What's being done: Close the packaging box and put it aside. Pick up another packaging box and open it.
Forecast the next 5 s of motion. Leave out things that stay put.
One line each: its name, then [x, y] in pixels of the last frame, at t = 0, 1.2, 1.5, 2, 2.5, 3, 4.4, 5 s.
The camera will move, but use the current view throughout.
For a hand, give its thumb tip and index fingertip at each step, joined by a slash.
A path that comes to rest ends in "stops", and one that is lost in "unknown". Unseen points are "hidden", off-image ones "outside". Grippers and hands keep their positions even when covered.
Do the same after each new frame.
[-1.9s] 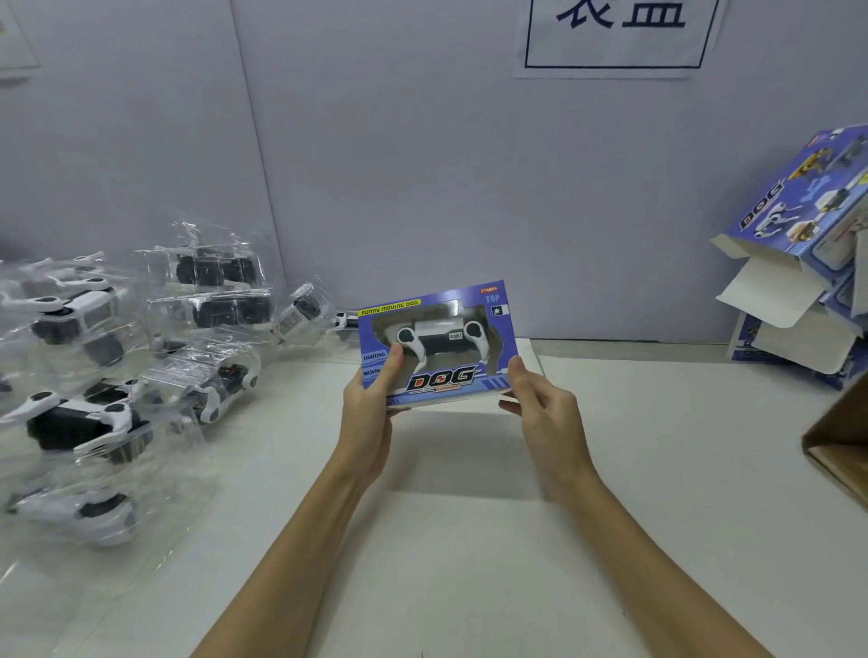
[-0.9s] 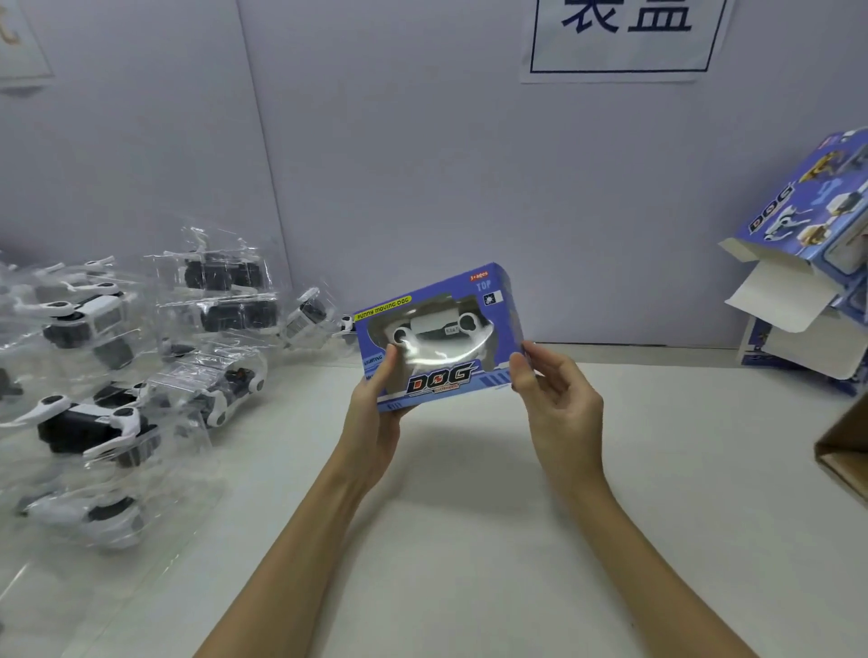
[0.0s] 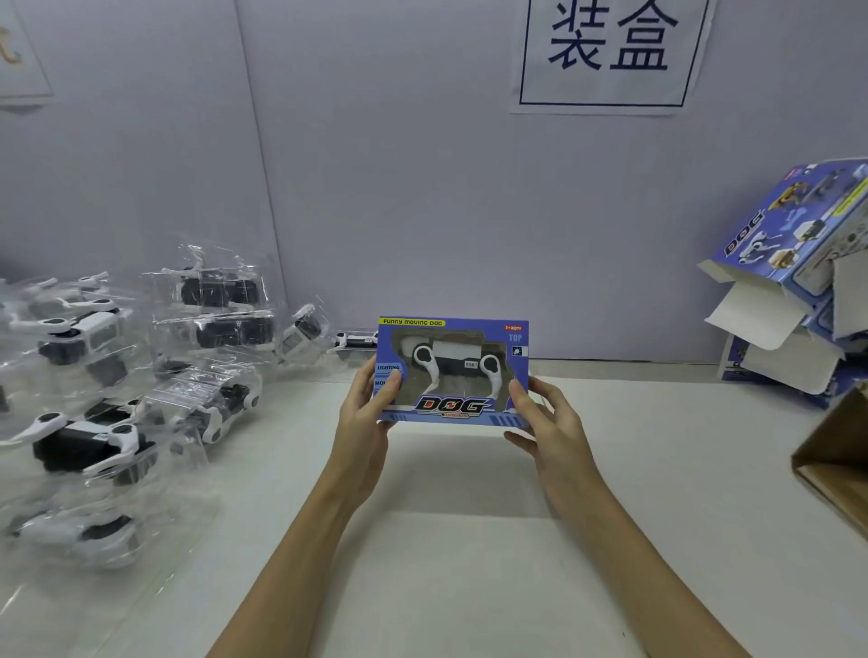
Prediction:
blue DOG toy box: [793, 225] [793, 225] [811, 225] [592, 318] [527, 474] [465, 437] hidden hidden
blue DOG toy box: hidden hidden hidden [683, 321] [603, 349] stops
left hand: [400, 374]/[399, 361] [387, 372]/[430, 395] [388, 369]/[432, 393] [421, 390]/[430, 392] [479, 396]/[472, 407] [440, 376]/[417, 344] unknown
right hand: [514, 384]/[515, 377] [710, 308]/[729, 290] [803, 276]/[799, 261] [655, 365]/[626, 364] [590, 353]/[585, 406] [565, 356]/[538, 363] unknown

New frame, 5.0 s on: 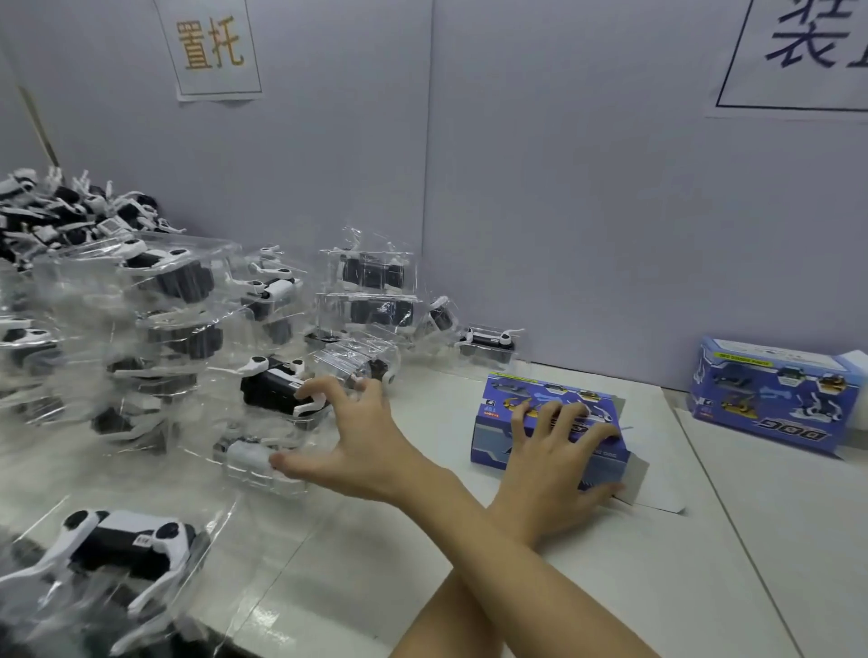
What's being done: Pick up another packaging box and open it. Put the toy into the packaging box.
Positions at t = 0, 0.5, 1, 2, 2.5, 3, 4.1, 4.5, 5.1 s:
blue DOG toy box: hidden hidden [554, 433] [524, 392] [534, 394] [594, 421] [563, 377] [568, 381] [579, 390]
robot dog toy in clear tray: [279, 388] [378, 364] [618, 348] [701, 406] [711, 431] [711, 431] [682, 446] [670, 454] [698, 480]
right hand: [273, 463]/[297, 397] [395, 419]/[411, 370] [639, 404]/[655, 360] [691, 454]/[721, 413] [588, 488]/[612, 414] [670, 418]/[607, 407] [674, 444]/[676, 399] [666, 438]/[649, 425] [698, 483]/[697, 454]

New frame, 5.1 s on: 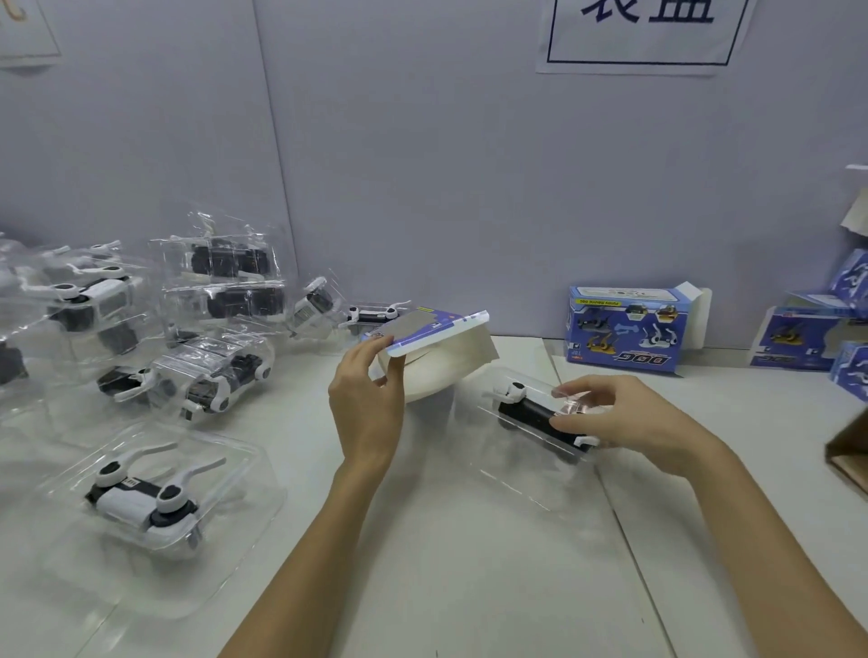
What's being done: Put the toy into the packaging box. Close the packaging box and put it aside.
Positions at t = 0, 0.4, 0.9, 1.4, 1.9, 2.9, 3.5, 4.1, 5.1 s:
blue DOG toy box: [431, 353] [446, 365] [454, 371] [452, 367] [442, 367] [458, 378] [500, 359] [493, 419] [491, 404]
robot dog toy in clear tray: [541, 419] [521, 421] [524, 429] [528, 423] [508, 418] [448, 364] [498, 354] [498, 350] hidden
left hand: [397, 346]/[389, 333] [424, 369]/[428, 353] [429, 397]/[443, 380] [447, 420]/[455, 372] [447, 420]/[437, 376] [445, 416]/[458, 380] [475, 358]/[441, 322] [490, 363]/[469, 319] [461, 342]/[464, 328]
right hand: [550, 421]/[550, 394] [535, 424]/[532, 389] [528, 418]/[535, 380] [533, 410]/[546, 374] [519, 408]/[531, 372] [521, 423]/[526, 370] [565, 339]/[559, 340] [538, 355]/[527, 325] [530, 350]/[528, 334]

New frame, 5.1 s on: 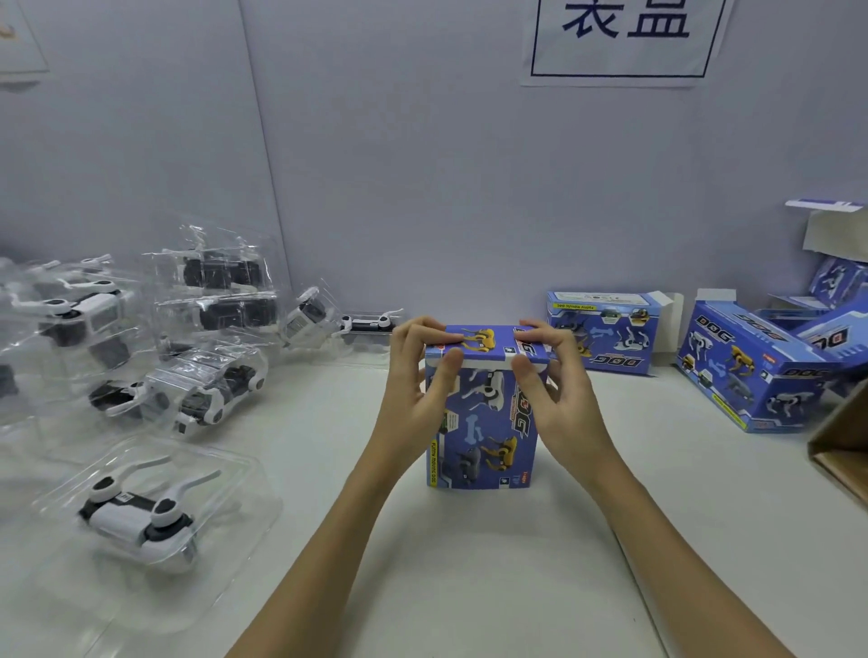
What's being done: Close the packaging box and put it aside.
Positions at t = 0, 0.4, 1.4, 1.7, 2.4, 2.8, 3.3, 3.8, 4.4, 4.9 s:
blue DOG toy box: [483, 410] [467, 368] [440, 397] [439, 379] [442, 385] [469, 403] [459, 401] [469, 373] [478, 364] [469, 399]
robot dog toy in clear tray: hidden hidden hidden hidden hidden hidden hidden [471, 371] [479, 359] [471, 392]
left hand: [452, 350]/[455, 336] [527, 408]/[447, 318] [509, 437]/[501, 346] [507, 420]/[492, 344] [506, 420]/[475, 329] [490, 427]/[431, 350] [460, 387]/[396, 357] [397, 329]/[417, 342] [436, 361]/[431, 351] [417, 358]/[424, 358]
right hand: [519, 356]/[517, 340] [533, 356]/[547, 350] [512, 373]/[506, 326] [508, 374]/[507, 324] [485, 396]/[497, 331] [519, 376]/[518, 343] [485, 410]/[525, 345] [523, 371]/[525, 350] [543, 366]/[531, 346] [526, 403]/[529, 363]

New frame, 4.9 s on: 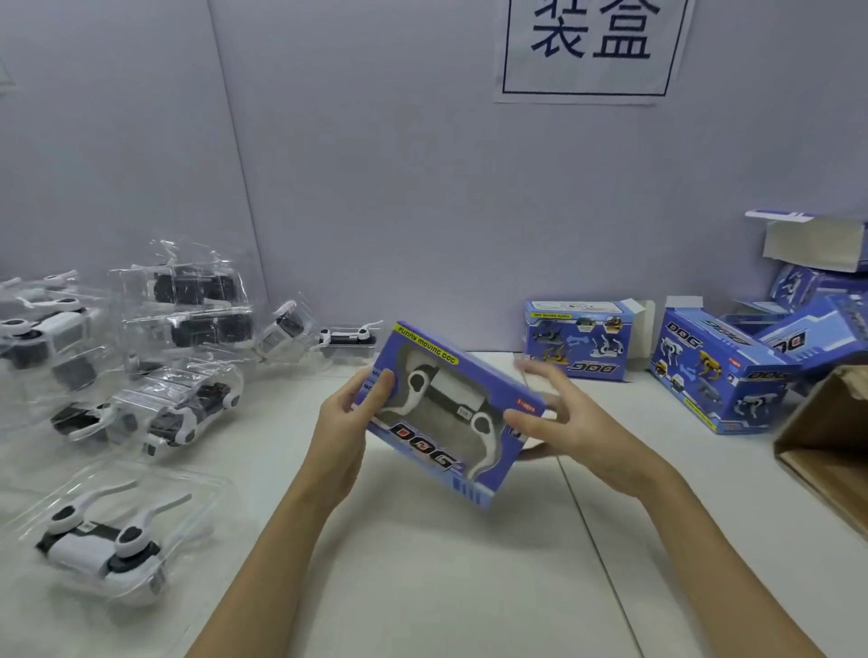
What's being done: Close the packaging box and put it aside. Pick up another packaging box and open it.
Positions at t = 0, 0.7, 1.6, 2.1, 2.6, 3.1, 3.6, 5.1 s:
blue DOG toy box: [448, 411] outside hidden hidden hidden hidden hidden hidden
blue DOG toy box: [578, 339] [578, 339] [587, 347] [556, 368] [499, 390] [507, 369] [474, 431] [461, 447]
robot dog toy in clear tray: [449, 404] outside hidden hidden hidden hidden hidden hidden
left hand: [394, 371]/[402, 370] [355, 368]/[401, 395] [369, 370]/[414, 403] [379, 380]/[408, 407] [456, 400]/[423, 348] [456, 411]/[430, 404] [449, 390]/[426, 346] [462, 384]/[409, 320]
right hand: [503, 413]/[506, 373] [757, 292]/[766, 310] [535, 343]/[566, 330] [595, 390]/[577, 367] [515, 368]/[541, 339] [525, 372]/[557, 328] [479, 391]/[502, 336] [494, 378]/[531, 322]

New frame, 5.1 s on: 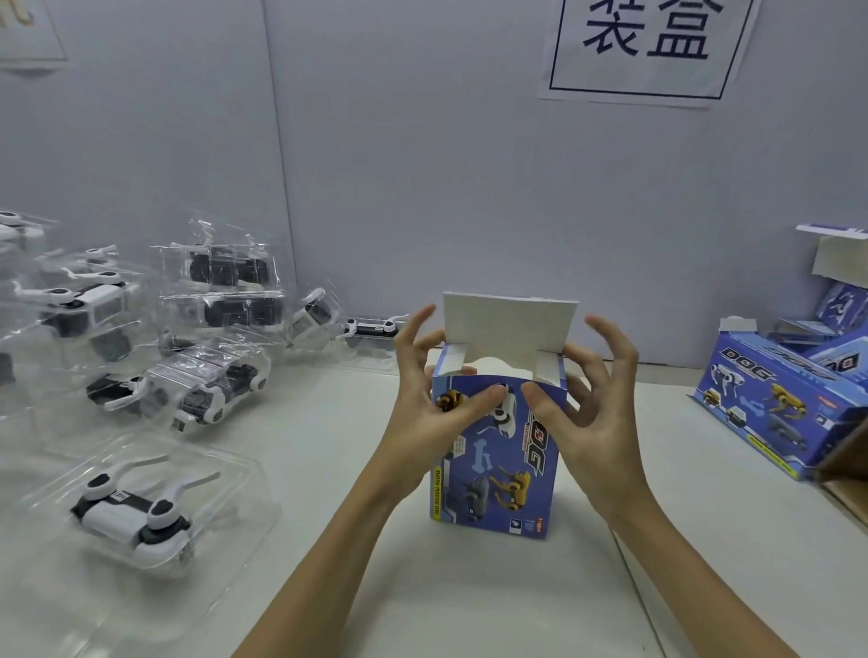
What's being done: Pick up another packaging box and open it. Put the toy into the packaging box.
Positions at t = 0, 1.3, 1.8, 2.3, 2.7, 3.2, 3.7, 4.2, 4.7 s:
blue DOG toy box: [495, 448] hidden hidden [383, 384] [349, 386] [362, 390] [403, 418] [397, 414] [387, 403]
robot dog toy in clear tray: [130, 521] [130, 521] [173, 518] [327, 214] [477, 280] [480, 350] [501, 394] [501, 403] [506, 384]
right hand: [537, 379]/[575, 325] [278, 429]/[253, 407] [231, 472]/[240, 467] [373, 232]/[387, 244] [505, 285]/[512, 306] [513, 358]/[513, 368] [515, 388]/[500, 390] [558, 417]/[535, 402] [491, 411]/[517, 401]

